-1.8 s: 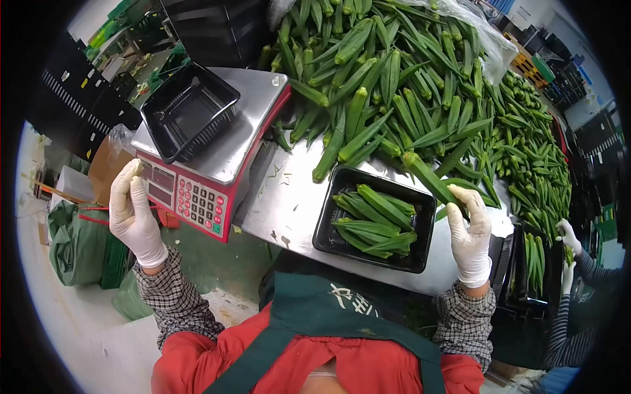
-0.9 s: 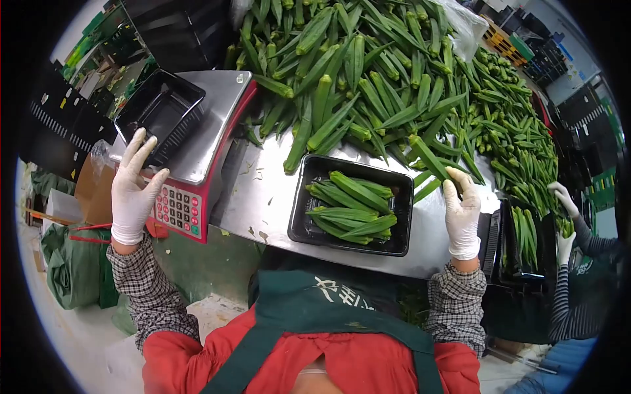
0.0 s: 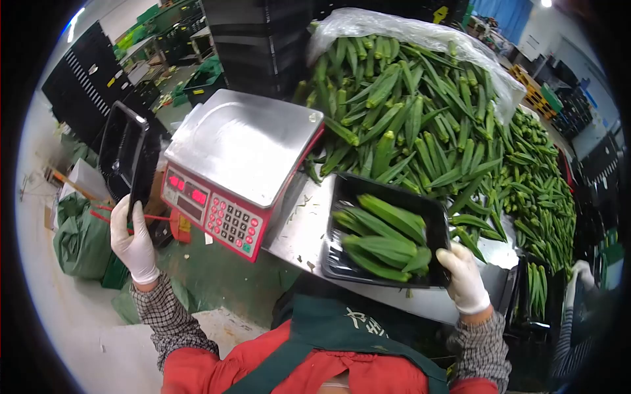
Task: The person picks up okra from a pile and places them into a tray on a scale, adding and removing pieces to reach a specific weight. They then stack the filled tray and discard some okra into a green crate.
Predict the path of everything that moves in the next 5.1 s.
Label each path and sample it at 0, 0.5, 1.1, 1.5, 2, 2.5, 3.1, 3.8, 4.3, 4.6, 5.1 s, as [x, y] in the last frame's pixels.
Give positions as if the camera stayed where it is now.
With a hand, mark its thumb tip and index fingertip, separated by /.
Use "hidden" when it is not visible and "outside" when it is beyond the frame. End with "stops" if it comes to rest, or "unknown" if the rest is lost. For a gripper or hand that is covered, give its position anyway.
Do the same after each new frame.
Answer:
black plastic tray: [386, 231] [253, 133] [253, 133] [270, 141] [487, 290] [508, 291] [508, 291] [508, 291] hidden hidden hidden
black plastic tray: [129, 155] [99, 185] [93, 186] [157, 147] [260, 130] [255, 119] stops
bunch of okra pods: hidden hidden hidden hidden [386, 181] [387, 177] [389, 173] [379, 162] [362, 194] [364, 192] [353, 186]
bunch of okra pods: hidden hidden hidden hidden hidden hidden hidden [443, 163] [435, 181] [435, 176] [422, 176]
left hand: [136, 205]/[132, 198] [115, 233]/[112, 228] [113, 231]/[108, 226] [151, 195]/[147, 186] [249, 167]/[241, 137] [436, 209]/[440, 189] [373, 184]/[374, 164] [381, 183]/[368, 149] [355, 177]/[378, 167] [358, 178]/[379, 167] [338, 165]/[367, 152]
right hand: [441, 246]/[428, 251] [356, 144]/[352, 146] [333, 149]/[335, 164] [318, 155]/[318, 167] [481, 335]/[477, 330] [451, 342]/[449, 336] [461, 192]/[463, 191] [423, 174]/[446, 150] [437, 166]/[435, 163] [442, 160]/[432, 160] [434, 161]/[413, 156]

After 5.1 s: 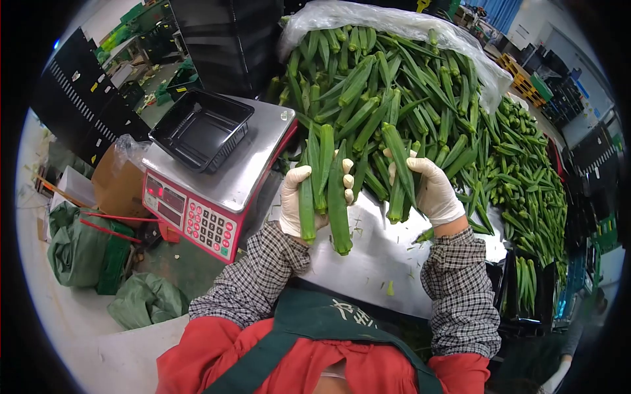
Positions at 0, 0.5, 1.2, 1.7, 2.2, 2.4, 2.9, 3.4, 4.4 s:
bunch of okra pods: [324, 187] [182, 102] [196, 147] stops
bunch of okra pods: [400, 172] [379, 155] [297, 92] [213, 132] stops
okra pod: hidden hidden hidden hidden hidden hidden [371, 165] [202, 122] hidden
left hand: [305, 168]/[338, 151] [153, 72]/[192, 56] [155, 107]/[167, 107] [143, 112]/[153, 115] [101, 123]/[114, 117] [108, 121]/[121, 118] [124, 130]/[133, 122] [118, 147]/[124, 135] [184, 9]/outside
right hand: [410, 158]/[389, 152] [382, 140]/[354, 134] [282, 63]/[268, 76] [165, 114]/[178, 112] [328, 117]/[333, 119] [341, 182]/[363, 179] [367, 176]/[381, 178] [206, 119]/[220, 108] [228, 150]/[247, 164]

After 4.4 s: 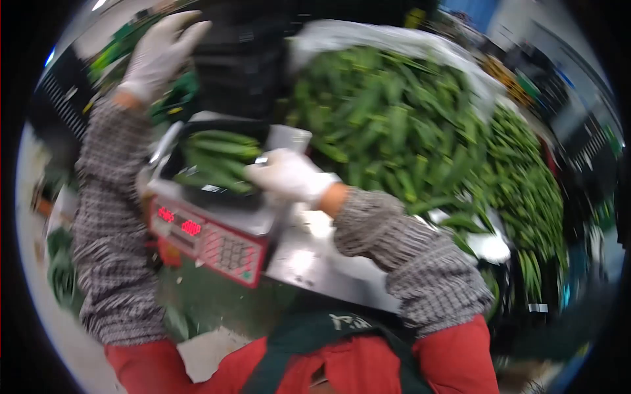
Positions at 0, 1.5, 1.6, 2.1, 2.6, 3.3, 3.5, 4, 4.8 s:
okra pod: hidden [398, 134] [413, 123] hidden hidden hidden hidden hidden hidden
left hand: [204, 24]/[195, 12] [147, 96]/[145, 77] [153, 96]/[150, 76] [136, 105]/[130, 89] [139, 117]/[134, 99] [160, 147]/[163, 116] [177, 153]/[180, 120] [192, 218]/[200, 181] [322, 275]/[325, 250]
right hand: [250, 173]/[268, 186] [423, 154]/[425, 150] [437, 143]/[440, 140] [377, 123]/[382, 104] [374, 114]/[375, 96] [438, 139]/[438, 135] [410, 181]/[418, 181] [465, 182]/[465, 182] [452, 253]/[447, 247]

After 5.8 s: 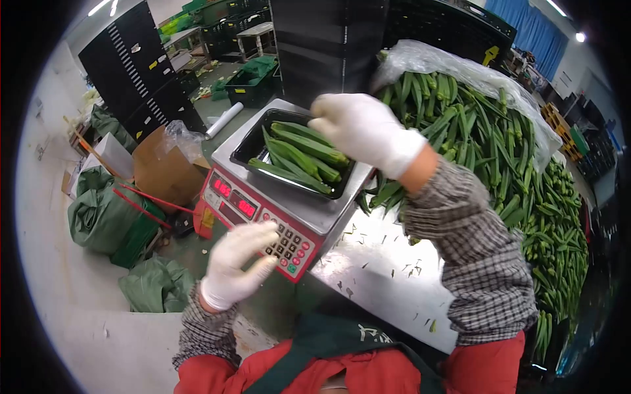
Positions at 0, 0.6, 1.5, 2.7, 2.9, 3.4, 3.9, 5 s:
black plastic tray: [294, 155] [292, 156] [512, 344] [523, 345] [528, 345] stops
left hand: [274, 261]/[274, 237] outside outside [398, 250]/[410, 230] [385, 248]/[404, 226] [405, 278]/[426, 257] [408, 295]/[425, 275] [460, 240]/[450, 203]
right hand: [318, 122]/[322, 115] [332, 174]/[345, 189] [494, 383]/[488, 378] [483, 339]/[506, 330] [493, 338]/[513, 331] [500, 332]/[515, 326] [512, 210]/[532, 211] [485, 247]/[492, 229]

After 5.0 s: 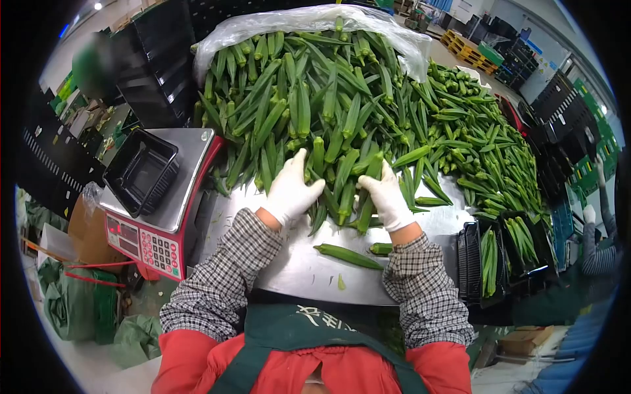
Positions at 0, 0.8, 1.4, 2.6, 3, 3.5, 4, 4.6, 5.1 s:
bunch of okra pods: [317, 169] [311, 169] [282, 174] [116, 146] [137, 174] [125, 184] stops
bunch of okra pods: [361, 187] [344, 187] [358, 175] [312, 161] [206, 136] [139, 148] [131, 140] [150, 97] [105, 106]
left hand: [322, 183]/[299, 151] [319, 182]/[304, 148] [269, 162]/[276, 144] [114, 165]/[114, 137] [107, 155]/[112, 152] [94, 173]/[99, 156] [103, 167]/[108, 167] [94, 167]/[100, 167] [105, 157]/[108, 143]
right hand: [360, 179]/[366, 157] [335, 179]/[342, 158] [354, 160]/[349, 147] [290, 158]/[288, 111] [174, 147]/[168, 101] [115, 160]/[105, 148] [97, 147]/[99, 129] [112, 114]/[123, 102] [70, 98]/[73, 95]

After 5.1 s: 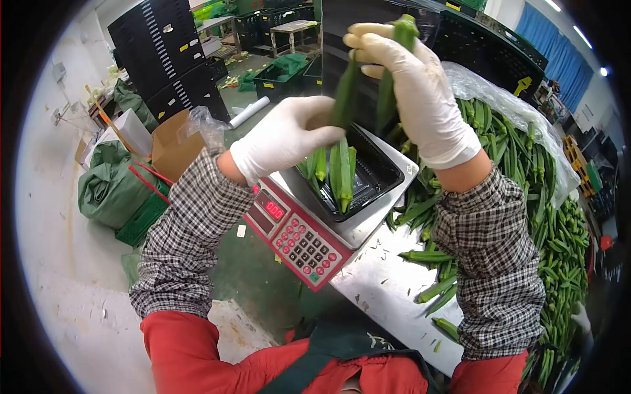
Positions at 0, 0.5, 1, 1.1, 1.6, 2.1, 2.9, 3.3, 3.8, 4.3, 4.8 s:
black plastic tray: [345, 172] [345, 172] [345, 172] [345, 172] [345, 172] [345, 172] [345, 172] [345, 172] [345, 172] [345, 172] [368, 172]
bunch of okra pods: [386, 84] [354, 137] [358, 131] [368, 156] [354, 163] stops
okra pod: [426, 256] [426, 256] [426, 256] [426, 256] [426, 256] [426, 256] [423, 255] [368, 150] [332, 158] [355, 151] hidden
left hand: [340, 133]/[346, 118] [305, 144]/[328, 135] [305, 149]/[328, 139] [300, 154]/[325, 149] [272, 130]/[281, 123] [249, 143]/[257, 131] [374, 302]/[387, 296] [338, 300]/[348, 295] [229, 211]/[235, 200] [344, 155]/[352, 132] [335, 142]/[358, 119]
right hand: [374, 35]/[355, 29] [343, 142]/[355, 140] [357, 139]/[343, 121] [370, 169]/[353, 155] [394, 127]/[396, 114] [448, 235]/[443, 223] [440, 265]/[443, 260] [379, 171]/[383, 153] [417, 204]/[419, 205] [381, 218]/[388, 223] [397, 200]/[388, 215]

